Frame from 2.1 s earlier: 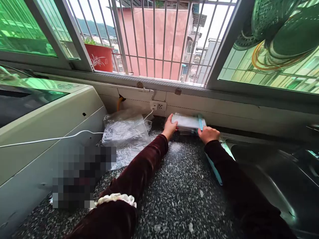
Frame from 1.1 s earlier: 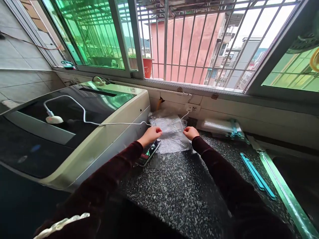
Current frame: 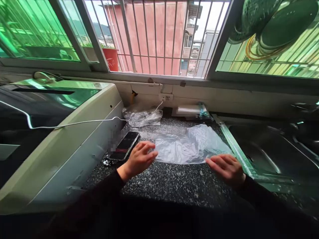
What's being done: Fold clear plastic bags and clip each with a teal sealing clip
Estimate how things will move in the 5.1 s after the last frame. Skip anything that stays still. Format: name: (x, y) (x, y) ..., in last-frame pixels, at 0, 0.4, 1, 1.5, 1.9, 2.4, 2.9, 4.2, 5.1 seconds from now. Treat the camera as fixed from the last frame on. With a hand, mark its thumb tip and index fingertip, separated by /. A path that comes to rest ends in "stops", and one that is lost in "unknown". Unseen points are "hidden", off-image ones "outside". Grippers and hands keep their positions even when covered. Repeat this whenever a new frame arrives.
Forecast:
clear plastic bag: (183, 146) (177, 163) (179, 183) (180, 179) (179, 178) (173, 180) (170, 178) (168, 155) (167, 155)
left hand: (154, 153)/(157, 154) (164, 197)/(164, 199) (168, 168)/(170, 164) (167, 159)/(169, 152) (141, 183)/(152, 178) (144, 196)/(153, 195) (145, 187)/(151, 188) (150, 168)/(148, 173) (149, 168)/(146, 174)
right hand: (212, 162)/(205, 162) (205, 169)/(205, 172) (203, 173)/(198, 174) (199, 148)/(197, 147) (215, 176)/(206, 175) (202, 178)/(196, 176) (193, 174)/(189, 169) (190, 169)/(196, 175) (192, 170)/(193, 172)

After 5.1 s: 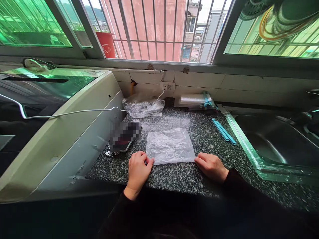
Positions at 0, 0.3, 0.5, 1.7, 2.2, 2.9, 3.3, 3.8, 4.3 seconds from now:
clear plastic bag: (170, 146) (169, 146) (170, 146) (181, 139) (182, 143) (178, 149) (180, 153) (179, 153) (177, 144)
left hand: (152, 158)/(148, 165) (151, 157)/(148, 164) (156, 157)/(153, 150) (171, 144)/(173, 144) (163, 147)/(167, 146) (159, 144)/(163, 145) (161, 152)/(167, 148) (161, 147)/(166, 146) (160, 147)/(161, 149)
right hand: (196, 160)/(196, 162) (191, 161)/(193, 163) (191, 158)/(193, 163) (199, 149)/(195, 149) (201, 145)/(197, 143) (202, 145)/(197, 142) (201, 147)/(195, 147) (200, 146)/(196, 148) (196, 149)/(196, 154)

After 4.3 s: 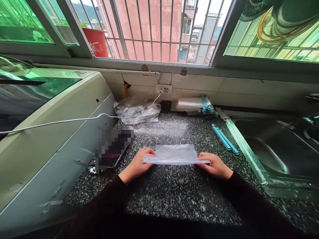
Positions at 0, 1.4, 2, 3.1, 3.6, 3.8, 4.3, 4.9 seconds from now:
clear plastic bag: (175, 155) (169, 153) (179, 152) (169, 178) (167, 189) (166, 185) (165, 183) (161, 181)
teal sealing clip: (227, 140) (227, 140) (227, 140) (227, 140) (227, 140) (226, 139) (233, 136) (172, 143)
left hand: (155, 160)/(157, 162) (177, 165)/(175, 158) (166, 150)/(165, 151) (178, 154)/(177, 157) (179, 156)/(178, 158) (176, 150)/(174, 154) (174, 148)/(171, 153) (169, 144)/(166, 147)
right hand: (197, 162)/(196, 167) (189, 161)/(191, 164) (192, 153)/(192, 155) (191, 150)/(195, 154) (196, 145)/(196, 147) (227, 139)/(226, 139) (237, 147)/(239, 149) (186, 153)/(185, 152)

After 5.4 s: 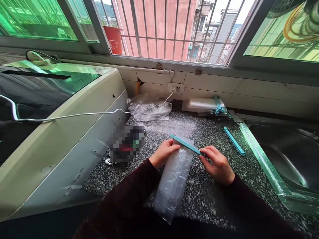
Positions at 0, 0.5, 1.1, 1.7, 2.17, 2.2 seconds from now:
clear plastic bag: (174, 179) (171, 176) (175, 179) (178, 183) stops
left hand: (182, 147)/(179, 147) (174, 134)/(172, 140) (171, 133)/(180, 147) (175, 137)/(181, 146) (176, 135)/(180, 144) (176, 135)/(180, 143)
right hand: (202, 155)/(197, 152) (202, 152)/(202, 146) (199, 155)/(195, 152) stops

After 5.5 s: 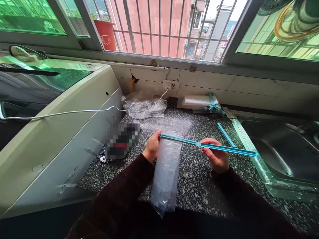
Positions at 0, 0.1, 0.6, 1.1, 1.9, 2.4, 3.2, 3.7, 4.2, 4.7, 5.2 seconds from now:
clear plastic bag: hidden hidden (167, 174) (168, 173) (170, 171) (170, 173) (171, 170) (171, 169) (171, 169) (171, 171) (172, 172)
teal sealing clip: (199, 144) (199, 144) (199, 148) (199, 148) (208, 140) (198, 148) (198, 146) (198, 146) (198, 147) (180, 143) (177, 141)
right hand: (204, 147)/(202, 144) (204, 147)/(202, 144) (197, 149)/(198, 145) (196, 148)/(196, 146) (204, 141)/(205, 139) (196, 150)/(197, 147) (197, 149)/(199, 144) (199, 148)/(198, 142) (199, 151)/(202, 147) (197, 151)/(194, 145) (197, 150)/(191, 144)

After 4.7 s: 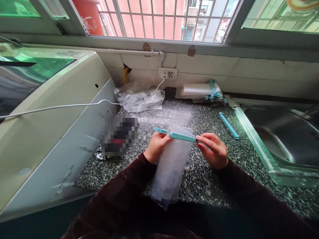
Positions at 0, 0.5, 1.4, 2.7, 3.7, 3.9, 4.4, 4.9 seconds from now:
clear plastic bag: (171, 166) (172, 167) (173, 167) (164, 173) (164, 169) (165, 172) (183, 153) (178, 173)
teal sealing clip: (179, 136) (176, 134) (177, 132) (178, 141) (178, 140) (178, 140) (191, 126) (182, 137)
left hand: (176, 135)/(174, 140) (177, 136)/(174, 141) (176, 141)/(178, 138) (174, 135)/(171, 140) (172, 130)/(166, 139) (174, 132)/(168, 141) (185, 149)/(180, 155) (181, 139)/(182, 138)
right hand: (198, 143)/(195, 137) (198, 142)/(192, 136) (198, 142)/(192, 135) (188, 151)/(185, 150) (188, 149)/(190, 152) (186, 151)/(189, 152) (202, 133)/(204, 138) (192, 140)/(193, 142)

